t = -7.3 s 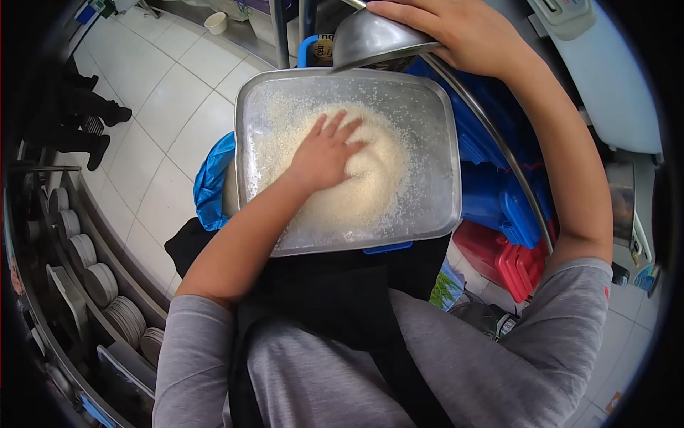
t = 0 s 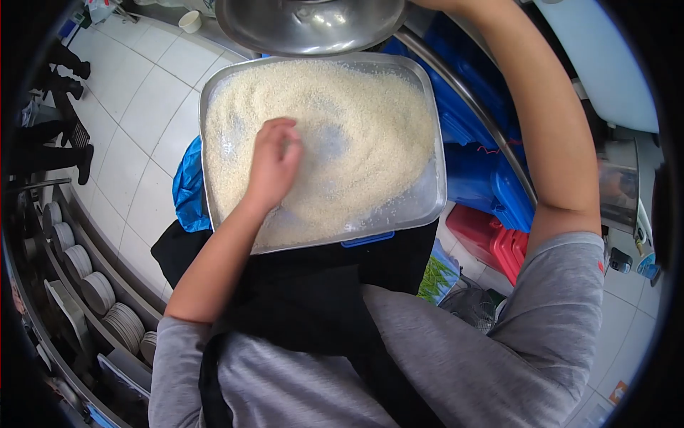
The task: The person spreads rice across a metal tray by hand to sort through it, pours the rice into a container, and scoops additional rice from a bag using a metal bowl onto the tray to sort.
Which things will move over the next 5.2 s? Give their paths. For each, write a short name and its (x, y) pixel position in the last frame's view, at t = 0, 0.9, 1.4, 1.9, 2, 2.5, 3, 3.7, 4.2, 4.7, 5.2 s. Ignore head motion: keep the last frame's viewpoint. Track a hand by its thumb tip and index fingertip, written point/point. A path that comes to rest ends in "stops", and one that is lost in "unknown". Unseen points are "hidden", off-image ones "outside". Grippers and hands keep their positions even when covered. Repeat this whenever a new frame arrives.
rectangular metal tray: (323, 150) (323, 150) (323, 150) (323, 150) (323, 150) (323, 150) (323, 150) (266, 163) (271, 125) (311, 120) (306, 109)
round metal bowl: (310, 19) (408, 198) (457, 201) (450, 178) (452, 175) (436, 141) (416, 119) (419, 117) (421, 107) stops
left hand: (300, 145)/(300, 137) outside (306, 163)/(305, 127) (336, 170)/(332, 127) (356, 183)/(359, 141) (333, 193)/(343, 155) (230, 163)/(209, 135) (143, 202)/(155, 201) (180, 143)/(183, 119) (272, 121)/(274, 87) (259, 139)/(261, 102)
right hand: outside (447, 213)/(449, 167) (477, 178)/(455, 155) (464, 146)/(454, 138) (466, 143)/(459, 135) (455, 115)/(439, 92) (448, 95)/(425, 65) (450, 91)/(431, 65) (457, 91)/(436, 61) stops

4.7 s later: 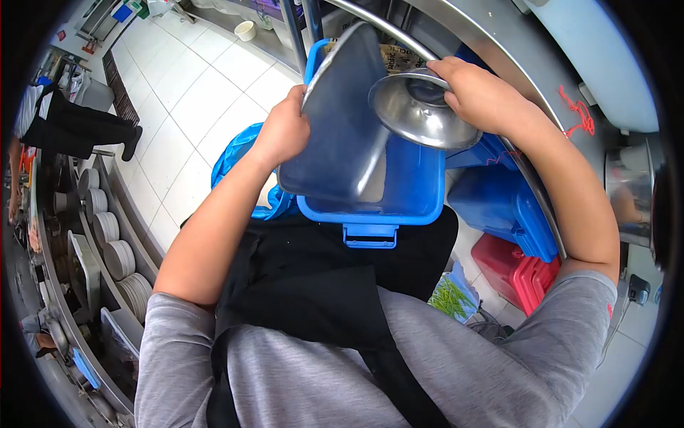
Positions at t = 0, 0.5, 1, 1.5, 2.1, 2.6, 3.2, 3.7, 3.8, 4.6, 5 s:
rectangular metal tray: (336, 123) (331, 111) (310, 132) (376, 149) (381, 154) (387, 155) stops
round metal bowl: (424, 110) (424, 111) (392, 92) (391, 156) (226, 161) (261, 165) (267, 183) (242, 174) (239, 174) (228, 155) (340, 154)
left hand: (296, 115)/(301, 88) (282, 126)/(287, 98) (224, 170)/(229, 144) (281, 163)/(289, 143) (206, 176)/(201, 149) (250, 179)/(256, 157) (246, 189)/(255, 171) (224, 186)/(225, 172) (221, 187)/(223, 172) (195, 172)/(205, 149) (308, 160)/(316, 149)
right hand: (454, 93)/(436, 66) (454, 94)/(434, 68) (440, 72)/(428, 65) (421, 164)/(416, 159) (321, 133)/(334, 108) (334, 138)/(334, 124) (334, 139)/(335, 125) (334, 138)/(335, 125) (334, 138)/(335, 125) (333, 139)/(337, 125) (374, 161)/(371, 150)

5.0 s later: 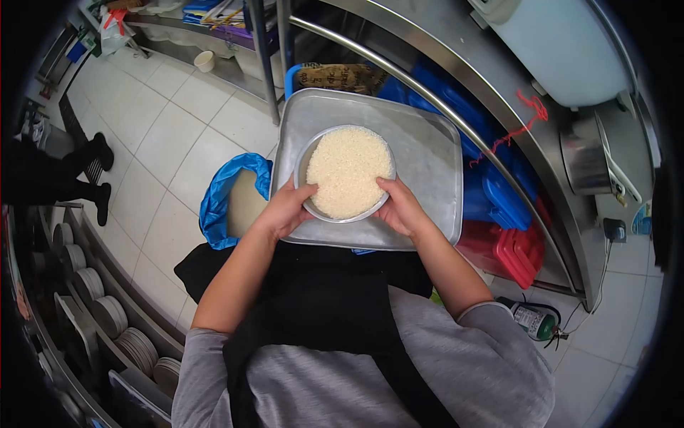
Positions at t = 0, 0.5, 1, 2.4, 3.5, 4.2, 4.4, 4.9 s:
round metal bowl: (345, 173) (392, 170) (403, 170) (407, 175) (416, 185) (430, 191) (414, 176) (398, 169)
left hand: (319, 182)/(318, 172) (279, 186)/(269, 168) (278, 209)/(269, 192) stops
right hand: (380, 175)/(369, 165) (416, 183)/(413, 168) (430, 186)/(423, 174) (426, 194)/(419, 182) (438, 199)/(433, 189) (450, 206)/(448, 196) (432, 192)/(429, 183) (419, 183)/(415, 174)

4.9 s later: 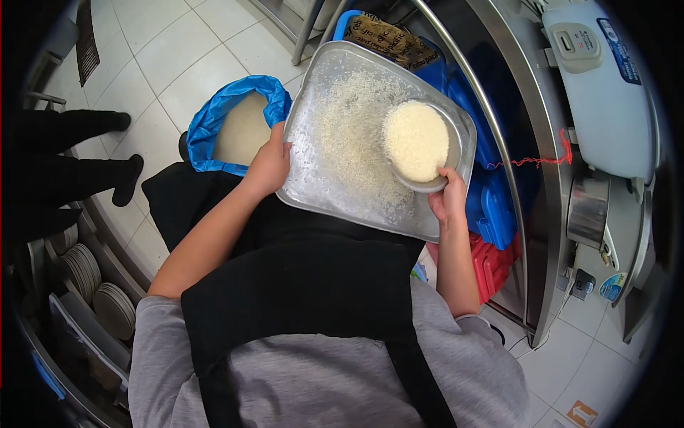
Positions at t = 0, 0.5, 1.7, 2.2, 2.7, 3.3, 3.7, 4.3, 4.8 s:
round metal bowl: (423, 147) (439, 187) (444, 192) (441, 191) (440, 192) (438, 193) (439, 192) (438, 191) (435, 188)
left hand: (288, 144)/(285, 121) (307, 138)/(305, 101) (398, 171)/(413, 140) (377, 103)/(389, 98) (387, 96)/(392, 96) (387, 96)/(388, 96) (388, 95)/(387, 93) (429, 59)/(427, 58) (536, 57)/(533, 51)
right hand: (440, 167)/(437, 158) (453, 206)/(452, 199) (458, 211)/(458, 199) (457, 210)/(456, 198) (456, 212)/(456, 199) (454, 211)/(454, 202) (455, 211)/(455, 202) (455, 210)/(454, 198) (452, 209)/(452, 196)

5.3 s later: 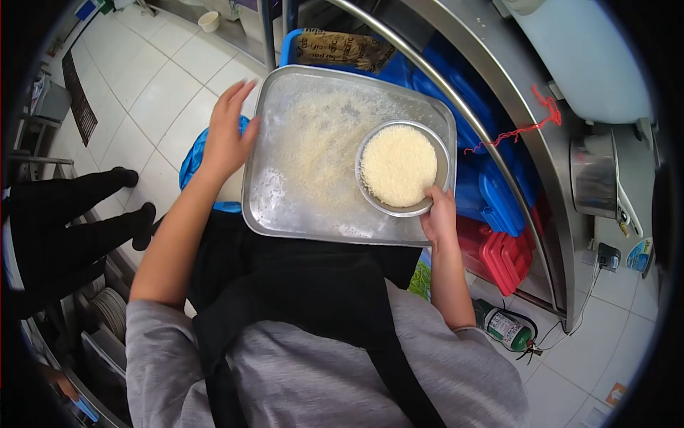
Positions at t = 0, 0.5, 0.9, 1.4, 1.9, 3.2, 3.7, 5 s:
round metal bowl: (403, 168) (388, 146) (439, 164) (423, 155) (397, 137) (386, 126) (399, 142) (424, 155)
left hand: (255, 117)/(254, 81) (251, 191)/(245, 167) stops
right hand: (426, 190)/(425, 173) (412, 165)/(411, 155) (455, 187)/(454, 177) (442, 176)/(440, 167) (415, 162)/(414, 154) (405, 149)/(410, 133) (423, 162)/(426, 145) (444, 178)/(445, 161)

